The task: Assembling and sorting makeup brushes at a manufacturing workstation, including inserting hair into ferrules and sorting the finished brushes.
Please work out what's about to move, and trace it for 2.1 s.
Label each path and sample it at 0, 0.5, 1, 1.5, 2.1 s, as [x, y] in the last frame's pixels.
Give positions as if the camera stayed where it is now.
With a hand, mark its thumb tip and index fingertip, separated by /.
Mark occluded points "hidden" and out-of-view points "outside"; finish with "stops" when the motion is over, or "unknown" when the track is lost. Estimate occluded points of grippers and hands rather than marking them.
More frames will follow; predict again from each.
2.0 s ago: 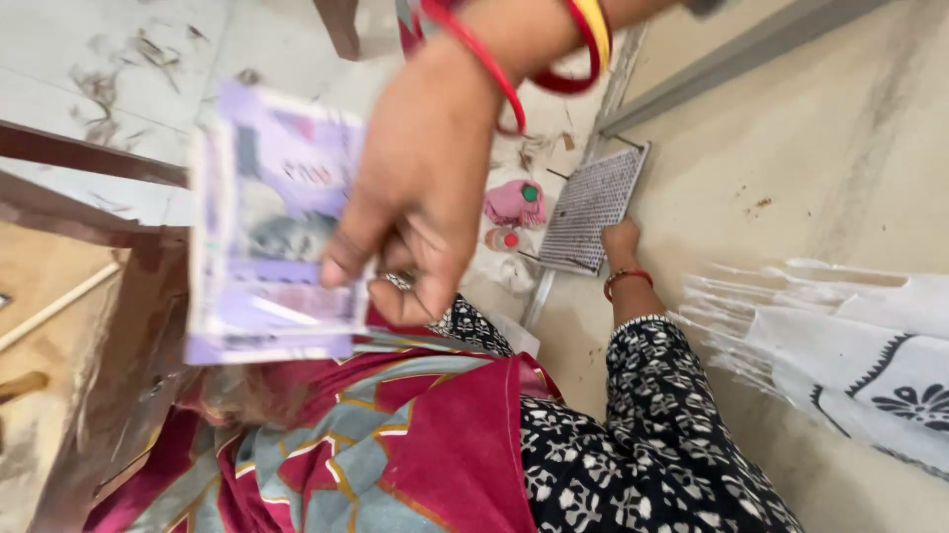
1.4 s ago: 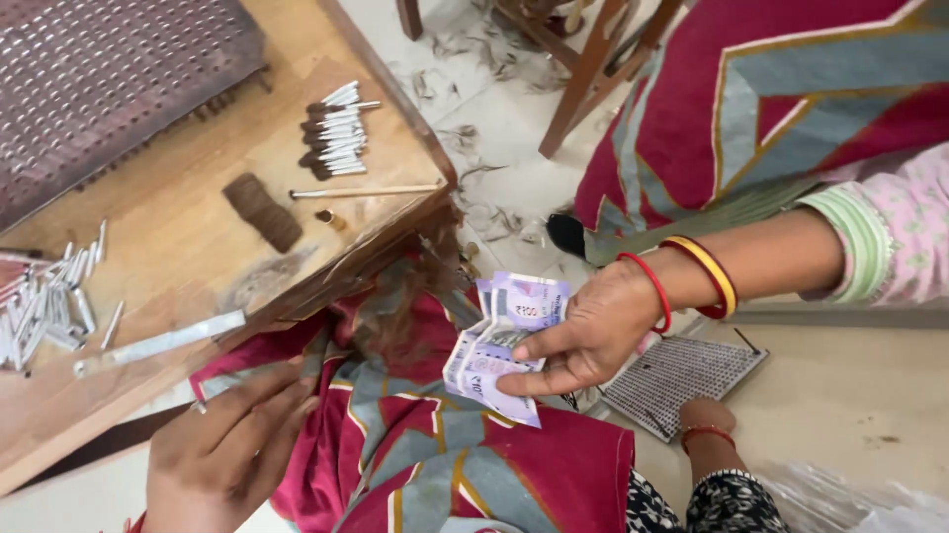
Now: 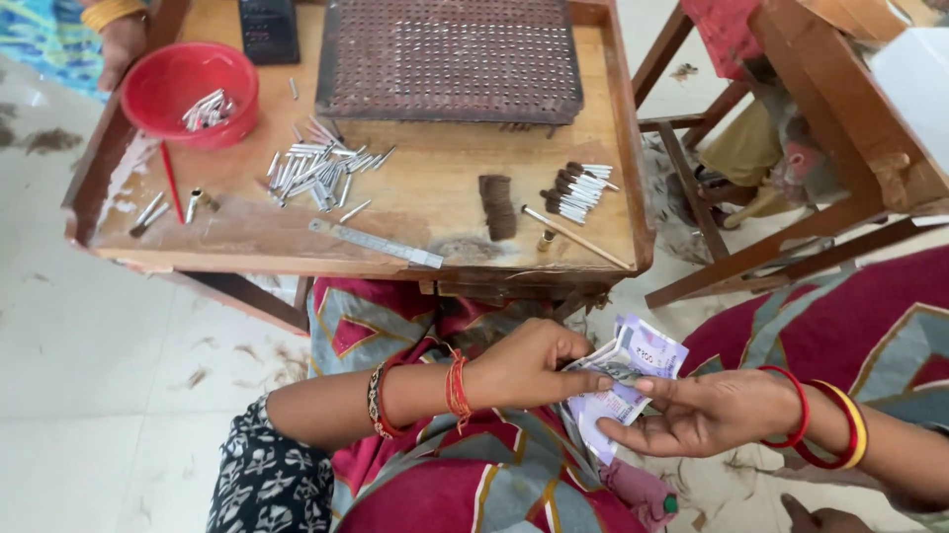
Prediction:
purple banknotes: [626, 378] [560, 327] [547, 331] [516, 351] [526, 349]
left hand: [605, 384]/[559, 380] [526, 332]/[529, 333] [480, 329]/[491, 318] [416, 310]/[448, 296] [457, 333]/[463, 319]
right hand: [653, 386]/[619, 390] [606, 349]/[601, 325] [517, 326]/[513, 305] [506, 325]/[486, 316] [482, 313]/[478, 254]

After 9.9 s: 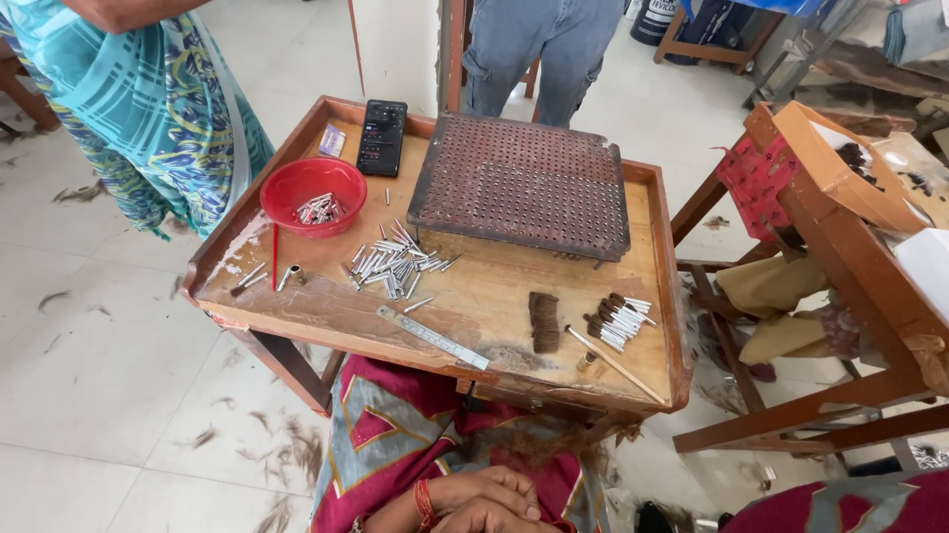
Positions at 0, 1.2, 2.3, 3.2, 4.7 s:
small brass cup mould: [586, 360] [586, 360] [588, 403] [581, 413] [579, 415]
left hand: [525, 508]/[529, 517] [504, 484]/[481, 499] [590, 420]/[572, 389] [590, 427]/[575, 407] [576, 432]/[569, 404]
right hand: outside [539, 526]/[529, 530] [596, 422]/[601, 403] [594, 437]/[598, 417] [595, 415]/[594, 411]

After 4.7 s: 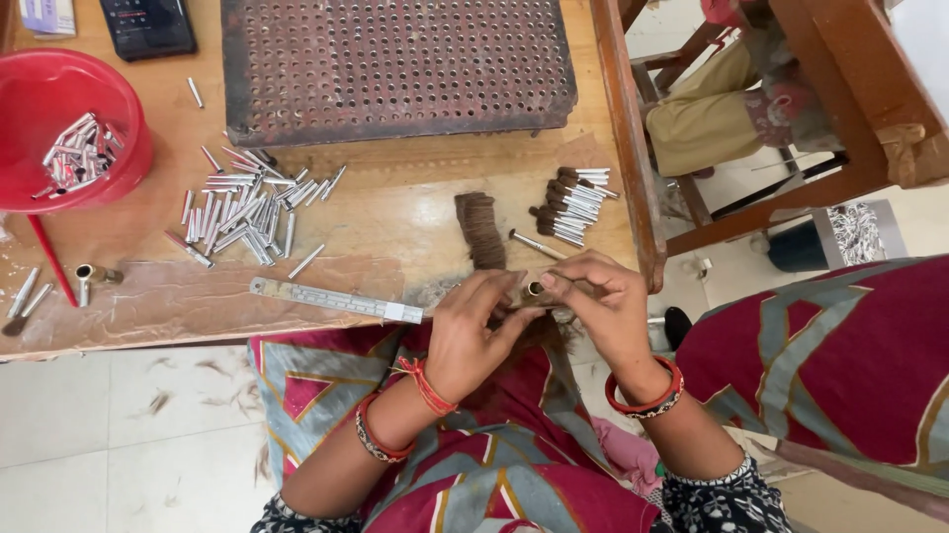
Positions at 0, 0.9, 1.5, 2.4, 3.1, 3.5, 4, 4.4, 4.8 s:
tuft of brown brush hair: hidden [519, 322] [510, 338] [525, 345] [525, 332] [503, 335] [503, 347] stops
silver metal ferrule: hidden hidden hidden hidden [372, 226] [490, 337] [495, 345] [489, 351] [489, 339]
left hand: [531, 311]/[519, 282] [503, 330]/[511, 330] [500, 342]/[502, 345] [301, 191]/[297, 188] [376, 233]/[364, 224] [472, 329]/[474, 320] [474, 337]/[478, 334] [474, 342]/[478, 341] [474, 333]/[473, 329]
right hand: [549, 282]/[548, 276] [543, 322]/[532, 312] [519, 353]/[510, 325] [535, 343]/[529, 331] [537, 336]/[532, 325] [522, 337]/[519, 329] [510, 347]/[512, 334] [505, 352]/[503, 341] [509, 347]/[498, 327]

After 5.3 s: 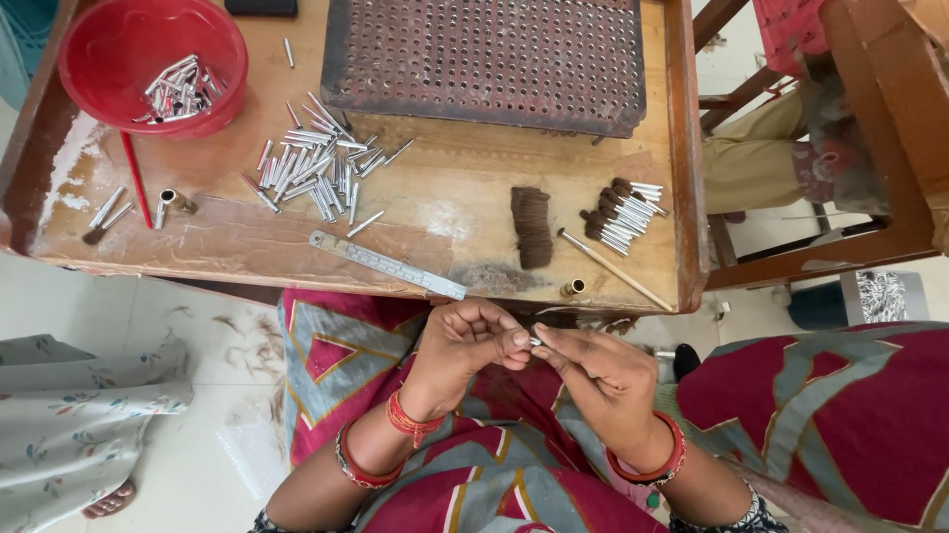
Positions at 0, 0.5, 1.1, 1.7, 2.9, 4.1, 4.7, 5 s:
tuft of brown brush hair: [545, 347] [549, 346] hidden hidden hidden hidden [502, 263] hidden
silver metal ferrule: [532, 341] [528, 339] [534, 341] [533, 335] [493, 294] [504, 284] [498, 276] [515, 296]
thin wooden stick with metal tip: [615, 271] [615, 271] [615, 271] [615, 271] [612, 257] [571, 329] [617, 294] [613, 266]
left hand: [518, 335]/[517, 328] [514, 335]/[510, 326] [517, 337]/[514, 328] [515, 330]/[515, 325] [491, 295]/[495, 284] [496, 287]/[504, 275] [498, 284]/[498, 268] [513, 311]/[513, 296]
right hand: [548, 351]/[545, 325] [543, 365]/[554, 314] [549, 356]/[549, 328] [545, 352]/[547, 319] [613, 279]/[618, 261] [575, 338]/[562, 312] [616, 292]/[616, 279] [601, 278]/[598, 263]

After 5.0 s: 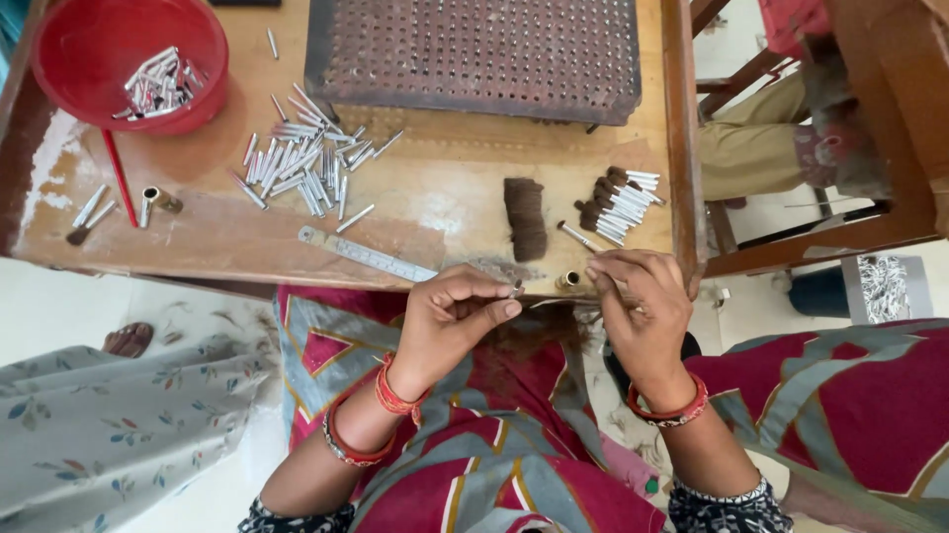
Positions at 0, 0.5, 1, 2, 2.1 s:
silver metal ferrule: [512, 293] [527, 318] [527, 323] [475, 300] [476, 298]
left hand: [509, 308]/[509, 293] [527, 334]/[526, 316] [528, 342]/[525, 325] [410, 297]/[406, 273] [411, 296]/[408, 272]
right hand: [600, 274]/[596, 260] [538, 326]/[536, 314] [540, 322]/[540, 316] [487, 314]/[479, 294] [488, 311]/[479, 292]

